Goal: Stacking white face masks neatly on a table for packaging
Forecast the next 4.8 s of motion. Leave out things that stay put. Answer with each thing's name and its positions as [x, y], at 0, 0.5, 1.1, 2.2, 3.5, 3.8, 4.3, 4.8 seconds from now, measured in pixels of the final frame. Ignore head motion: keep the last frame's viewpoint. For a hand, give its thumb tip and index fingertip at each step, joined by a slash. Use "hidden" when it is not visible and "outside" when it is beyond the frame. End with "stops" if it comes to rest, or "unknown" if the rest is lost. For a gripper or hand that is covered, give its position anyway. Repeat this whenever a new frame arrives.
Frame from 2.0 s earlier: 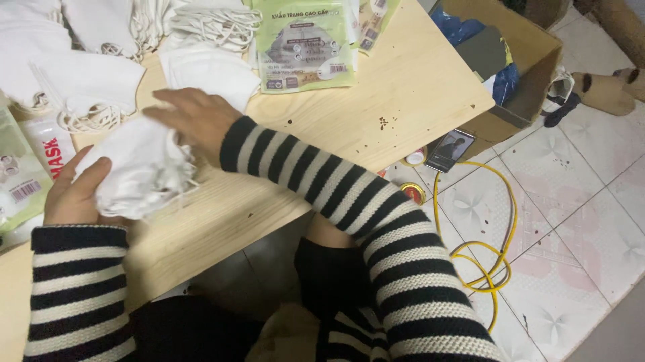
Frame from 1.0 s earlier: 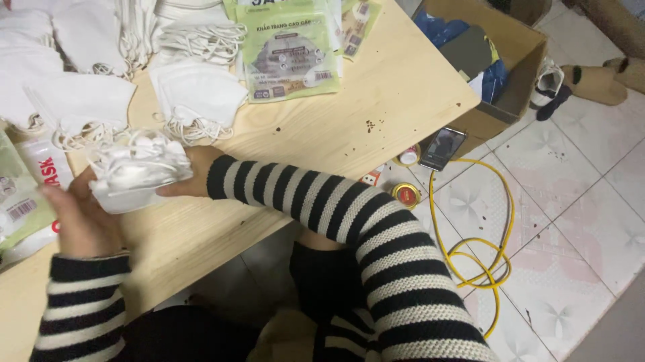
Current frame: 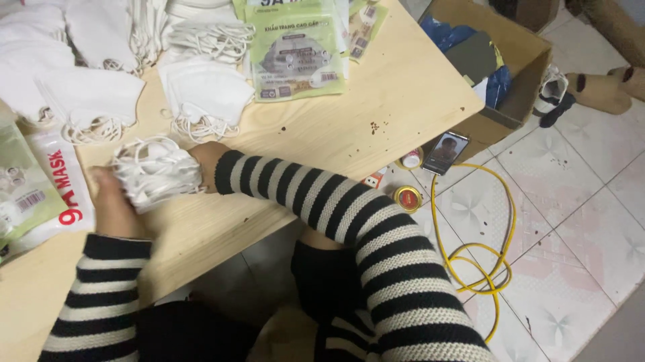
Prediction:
thick stack of white face masks: [157, 173] [148, 190] [135, 143] [182, 164] [151, 203] [154, 203] [141, 205] [152, 202]
left hand: [95, 166]/[123, 155] [129, 179]/[133, 169] [126, 179]/[114, 151] [185, 182]/[159, 159] [95, 160]/[149, 173] [100, 159]/[161, 163] [75, 167]/[156, 157] [86, 159]/[159, 151]
right hand: [175, 183]/[169, 175] [189, 171]/[150, 162] [159, 147]/[164, 124] [186, 132]/[178, 142] [170, 184]/[160, 169] [168, 193]/[158, 174] [163, 183]/[147, 182] [157, 197]/[153, 184]

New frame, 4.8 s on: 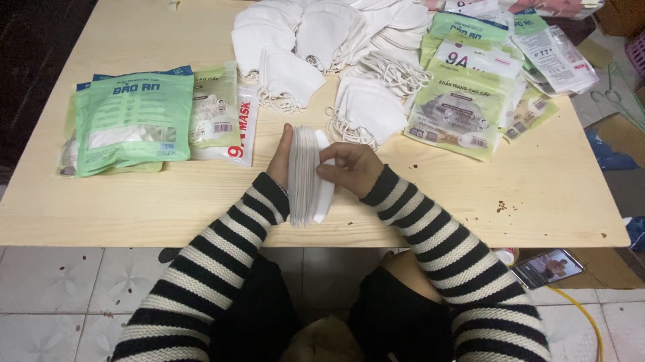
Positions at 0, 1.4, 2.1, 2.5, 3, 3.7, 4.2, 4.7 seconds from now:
thick stack of white face masks: [307, 175] [312, 176] [314, 177] [315, 177] [315, 176] [316, 176] [318, 176] [316, 191]
left hand: [290, 123]/[331, 140] [293, 124]/[329, 138] [293, 126]/[325, 137] [292, 128]/[329, 141] [294, 128]/[328, 142] [297, 124]/[328, 138] [298, 128]/[323, 142] [317, 136]/[307, 150]
right hand: [314, 173]/[315, 162] [318, 164]/[315, 148] [322, 161]/[319, 139] [316, 170]/[315, 147] [321, 166]/[315, 137] [316, 168]/[315, 141] [322, 165]/[319, 132] [320, 171]/[327, 130]

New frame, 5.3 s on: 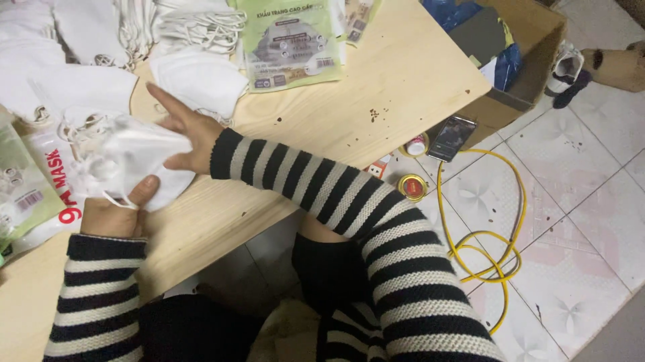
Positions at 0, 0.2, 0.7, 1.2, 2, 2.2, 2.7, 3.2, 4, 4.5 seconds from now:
thick stack of white face masks: [136, 161] [150, 164] [164, 163] [131, 147] [43, 139] [47, 145] [228, 165] [308, 83] [213, 165] [208, 177]
light green mask pouch: [290, 45] [290, 45] [290, 45] [288, 39] [238, 106] [177, 145] [177, 145] [189, 147] [138, 193] [152, 186]
left hand: [155, 179]/[133, 147] [158, 174]/[147, 146] [184, 176]/[161, 147] [153, 167]/[158, 170] [89, 153]/[77, 153] [92, 163]/[66, 146] [227, 190]/[226, 177] [254, 145]/[221, 121] [180, 174]/[184, 173] [177, 177]/[171, 164]
right hand: [165, 165]/[150, 87] [187, 176]/[169, 126] [182, 170]/[176, 145] [314, 56]/[344, 29] [209, 153]/[209, 157] [164, 235]/[159, 234] [242, 184]/[227, 146] [311, 88]/[325, 66] [224, 170]/[226, 148] [204, 187]/[206, 170]

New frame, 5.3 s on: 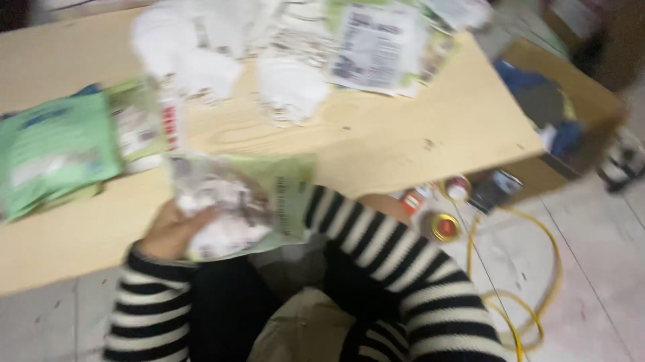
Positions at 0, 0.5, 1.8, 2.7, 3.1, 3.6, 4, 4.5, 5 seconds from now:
light green mask pouch: [242, 204] outside hidden hidden hidden [49, 133] hidden hidden hidden
small stack of white face masks: hidden hidden [284, 95] [249, 148] [239, 138] [253, 135] [241, 136] [243, 139] [247, 147]
white face mask: hidden hidden hidden [290, 89] [285, 77] [254, 125] hidden hidden hidden
white face mask: hidden hidden hidden hidden hidden hidden hidden [291, 88] [289, 106]
left hand: [215, 201]/[212, 184] outside [233, 120]/[232, 114] [229, 133]/[233, 125] [220, 128]/[223, 120] [211, 117]/[221, 107] [219, 115]/[228, 109] [221, 124]/[223, 117] [229, 129]/[235, 124]
right hand: [290, 187]/[287, 168] [291, 142]/[286, 128] [300, 83]/[301, 82] [298, 107]/[312, 77] [297, 85]/[303, 81] [267, 135]/[269, 119] [250, 145]/[254, 128] [307, 116]/[298, 105] [297, 122]/[308, 88]

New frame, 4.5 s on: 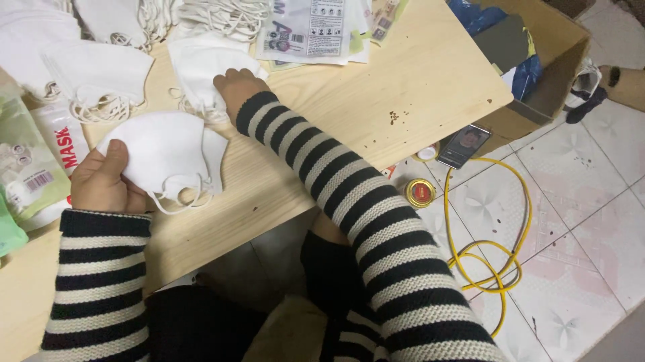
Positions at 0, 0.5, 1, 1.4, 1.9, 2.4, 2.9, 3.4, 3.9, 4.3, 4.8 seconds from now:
small stack of white face masks: [159, 154] [167, 162] [166, 163] [151, 170] [173, 166] [162, 158] [157, 159] [169, 166] [160, 160] [165, 163] [159, 160]
white face mask: [210, 72] [213, 96] [209, 93] [174, 118] [173, 158] hidden hidden hidden hidden hidden hidden
white face mask: hidden hidden hidden hidden [231, 86] [213, 96] [195, 74] [172, 155] hidden hidden hidden
white face mask: hidden hidden hidden hidden hidden hidden hidden [231, 81] [216, 92] [212, 97] [217, 89]
left hand: [122, 142]/[124, 131] [136, 147]/[143, 137] [133, 150]/[139, 139] [118, 145]/[125, 132] [137, 142]/[147, 134] [125, 143]/[133, 133] [122, 143]/[128, 134] [125, 137]/[142, 129] [120, 141]/[126, 133] [126, 143]/[136, 137] [115, 142]/[129, 143]
right hand: [239, 104]/[225, 92] [228, 115]/[231, 69] [230, 99]/[225, 85] [177, 97]/[182, 88] [165, 140]/[176, 132] [225, 117]/[231, 74] [209, 60]/[214, 60] [168, 130]/[174, 121] [224, 111]/[231, 67] [230, 100]/[233, 76] [223, 61]/[224, 49]

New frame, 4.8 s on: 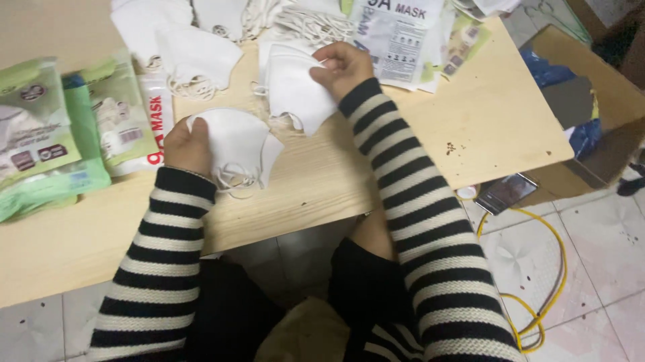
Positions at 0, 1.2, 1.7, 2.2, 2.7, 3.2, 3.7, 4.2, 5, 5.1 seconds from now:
small stack of white face masks: [230, 144] [245, 164] [252, 156] [250, 150] [220, 134] [244, 146] [242, 153] [243, 149] [256, 157] [257, 155]
white face mask: [300, 93] [266, 133] hidden hidden hidden hidden hidden hidden hidden hidden
white face mask: hidden [331, 80] [331, 80] [294, 92] [269, 64] [240, 121] [293, 123] [293, 143] hidden hidden
left hand: [200, 120]/[210, 123] [214, 120]/[224, 121] [230, 128]/[236, 127] [227, 130]/[227, 118] [185, 116]/[186, 107] [203, 108]/[228, 108] [215, 119]/[217, 112] [224, 116]/[228, 126] [231, 136]/[242, 130] [230, 136]/[240, 129]
right hand: [311, 69]/[315, 59] [269, 99]/[276, 97] [283, 97]/[290, 90] [315, 96]/[323, 78] [322, 46]/[328, 42] [275, 100]/[282, 92] [279, 94]/[282, 90] [255, 123]/[259, 120] [318, 79]/[322, 77] [320, 70]/[322, 69]

